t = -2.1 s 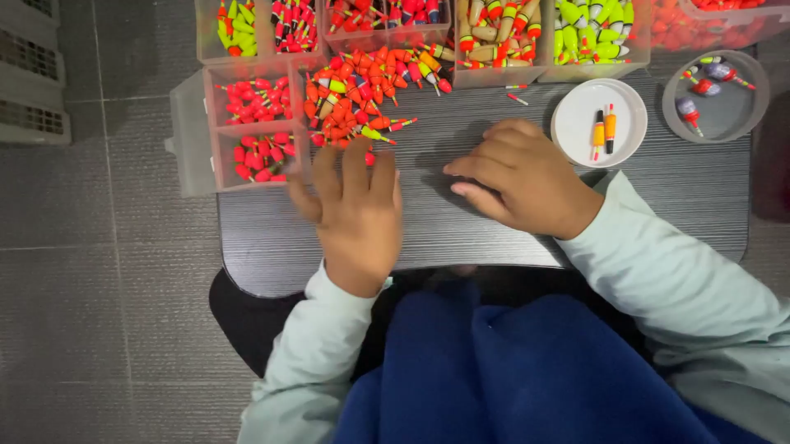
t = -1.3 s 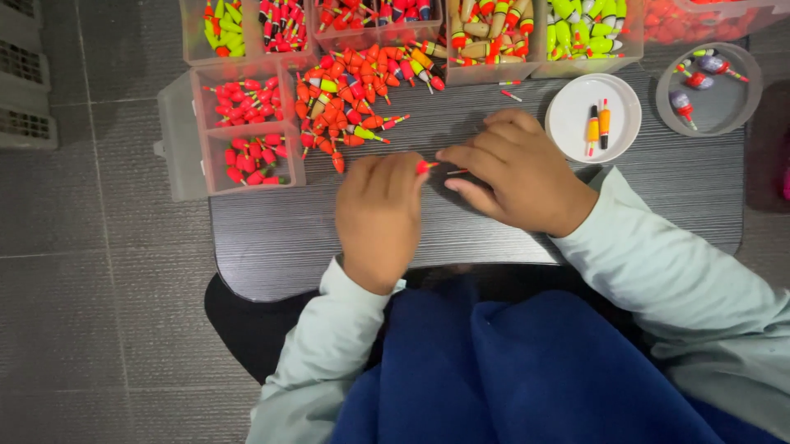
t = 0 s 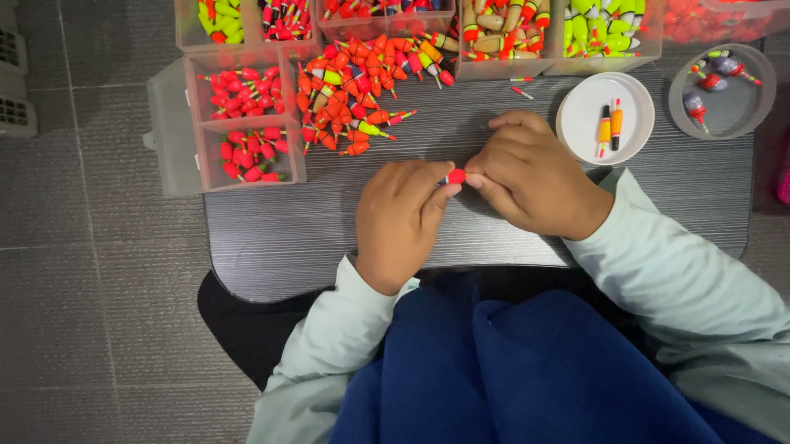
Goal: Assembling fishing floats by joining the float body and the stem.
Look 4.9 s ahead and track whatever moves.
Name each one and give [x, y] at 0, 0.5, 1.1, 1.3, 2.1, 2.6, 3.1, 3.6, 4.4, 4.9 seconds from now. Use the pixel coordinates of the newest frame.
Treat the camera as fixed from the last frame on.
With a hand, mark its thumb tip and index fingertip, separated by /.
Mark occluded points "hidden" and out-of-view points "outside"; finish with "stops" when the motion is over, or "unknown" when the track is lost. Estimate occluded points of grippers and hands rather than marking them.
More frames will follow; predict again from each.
red and blue float: [454, 178] [455, 178] [445, 171] [446, 45] hidden hidden hidden hidden hidden hidden
orange oval float: [357, 148] [357, 148] [357, 148] [370, 153] [421, 171] [457, 189] [465, 195] [463, 191] [464, 195] [579, 90]
left hand: [458, 183]/[453, 167] [458, 184]/[455, 165] [448, 179]/[443, 155] [370, 166]/[363, 151] [396, 177]/[394, 182] [442, 190]/[446, 190] [448, 196]/[453, 202] [446, 195]/[450, 197] [444, 196]/[452, 200] [416, 179]/[405, 156]
right hand: [470, 176]/[468, 175] [466, 176]/[467, 173] [459, 173]/[466, 167] [469, 68]/[486, 75] [423, 178]/[428, 159] [462, 191]/[459, 181] [460, 204]/[460, 185] [463, 200]/[463, 177] [460, 207]/[460, 183] [596, 94]/[600, 82]

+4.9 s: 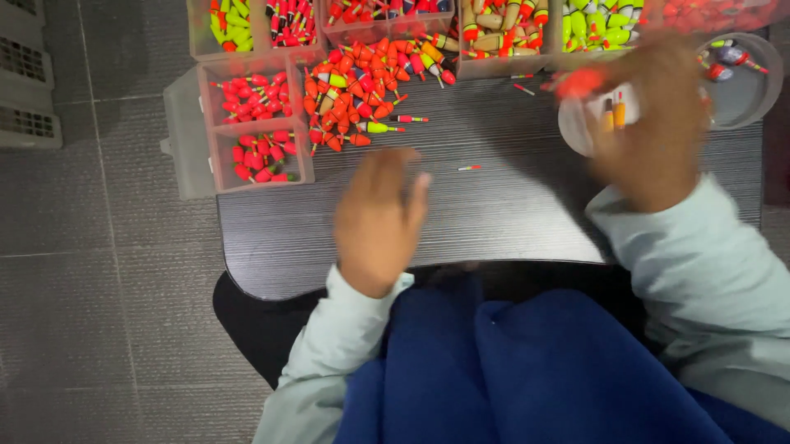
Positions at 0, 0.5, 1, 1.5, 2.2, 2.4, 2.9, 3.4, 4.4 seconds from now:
orange oval float: [358, 141] [366, 155] [450, 193] [463, 183] [464, 189] [468, 188] [467, 189] [471, 189] hidden
neon yellow and white float: [377, 127] [377, 127] [377, 127] [377, 127] [377, 127] [377, 127] [377, 127] [377, 127] [388, 155]
left hand: [420, 175]/[409, 153] [358, 165]/[364, 145] [460, 199]/[453, 174] [449, 184]/[456, 188] [451, 188]/[457, 197] [452, 188]/[457, 198] [450, 188]/[457, 196] [451, 189]/[457, 198] [373, 160]/[386, 146]
right hand: [597, 86]/[600, 75] [674, 16]/outside [467, 200]/[462, 192] [463, 194]/[463, 174] [464, 197]/[462, 176] [465, 198]/[463, 171] [465, 194]/[462, 174] [464, 196]/[466, 175] [654, 21]/[674, 13]

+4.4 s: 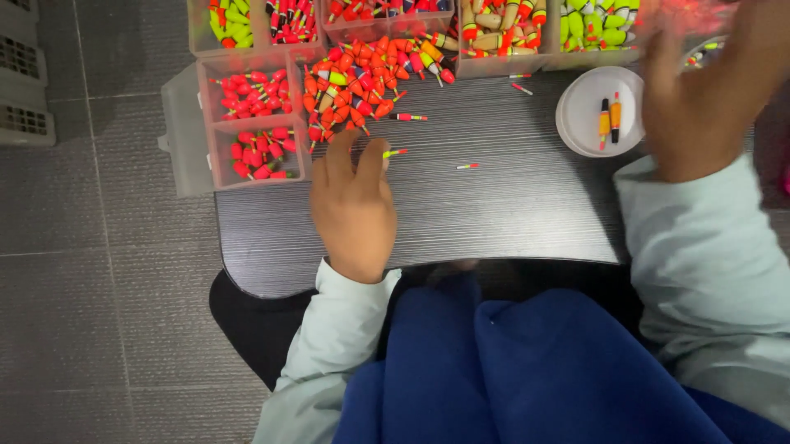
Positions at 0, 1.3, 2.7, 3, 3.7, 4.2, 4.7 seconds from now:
neon yellow and white float: [386, 154] [453, 180] [454, 181] [457, 182] [574, 40] hidden hidden
slim pink and black float: [405, 117] [405, 117] [405, 117] [405, 117] [405, 117] [404, 116] [415, 203]
left hand: [371, 159]/[384, 145] [452, 188]/[451, 166] [446, 185]/[450, 170] [449, 186]/[454, 174] [433, 176]/[413, 128] [401, 163]/[398, 144] [400, 165]/[394, 151]
right hand: [647, 24]/[667, 16] [469, 180]/[471, 180] [471, 180]/[465, 177] [469, 182]/[466, 175] [563, 72]/[599, 33] [427, 123]/[425, 106] [418, 153]/[424, 144]

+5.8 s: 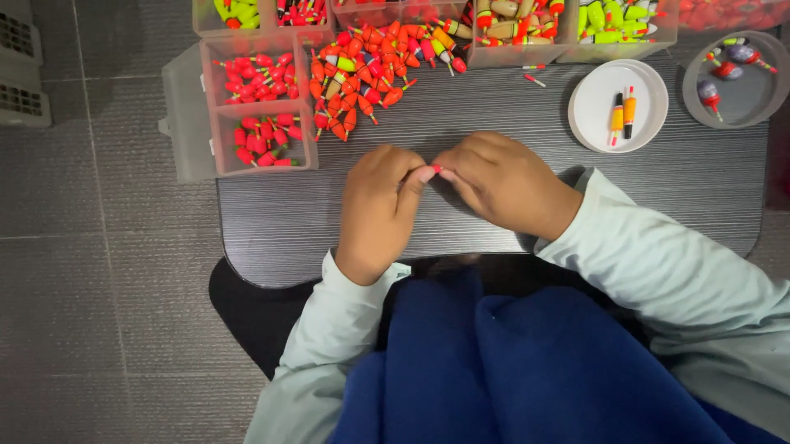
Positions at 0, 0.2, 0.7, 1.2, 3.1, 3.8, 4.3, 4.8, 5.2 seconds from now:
neon yellow and white float: [344, 64] [344, 64] [344, 64] [344, 64] hidden [414, 147] [448, 166] stops
left hand: [432, 165]/[424, 178] [434, 165]/[428, 170] [435, 166]/[433, 170] [437, 167]/[436, 162] [377, 163]/[385, 154] [386, 163]/[392, 147] [429, 170]/[434, 171] stops

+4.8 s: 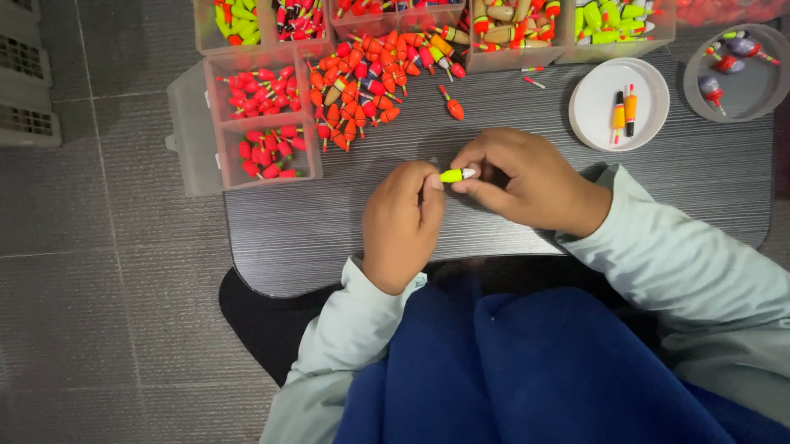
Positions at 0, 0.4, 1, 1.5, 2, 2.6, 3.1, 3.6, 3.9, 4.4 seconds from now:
neon yellow and white float: [454, 175] [454, 174] [452, 173] [452, 174] [472, 143] hidden hidden hidden hidden hidden
orange oval float: [454, 109] [454, 109] [454, 109] [454, 109] [454, 109] [473, 100] [441, 170] [445, 174] [447, 177] [450, 179]
right hand: [454, 185]/[454, 162] [456, 179]/[455, 164] [455, 185]/[456, 160] [458, 177]/[456, 164] [481, 144]/[486, 125] [471, 109]/[485, 84] [445, 171]/[442, 158] [445, 180]/[444, 154] [445, 183]/[444, 156] [448, 183]/[449, 162]

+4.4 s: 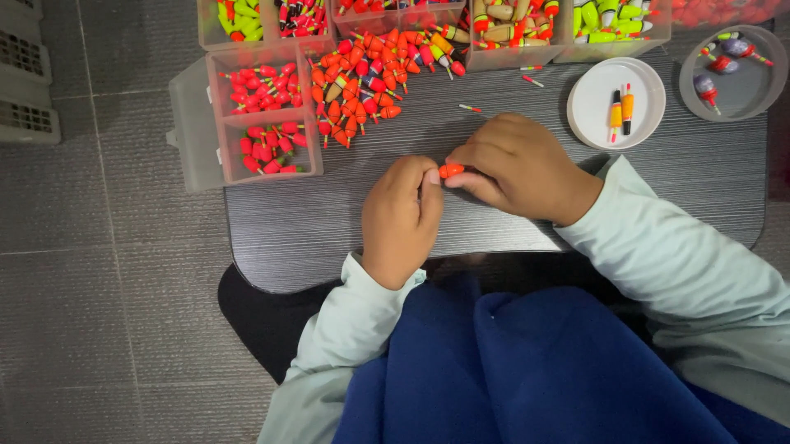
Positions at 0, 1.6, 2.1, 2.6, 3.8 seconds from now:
orange oval float: [390, 112] [392, 110] [403, 118] [412, 133] [427, 153]
left hand: [431, 170]/[438, 175] [417, 164]/[397, 114] [406, 159]/[392, 122] [406, 153]/[396, 122] [408, 159]/[411, 158]
right hand: [448, 179]/[449, 158] outside [439, 152]/[433, 122] [417, 136]/[415, 119] [424, 155]/[422, 142]

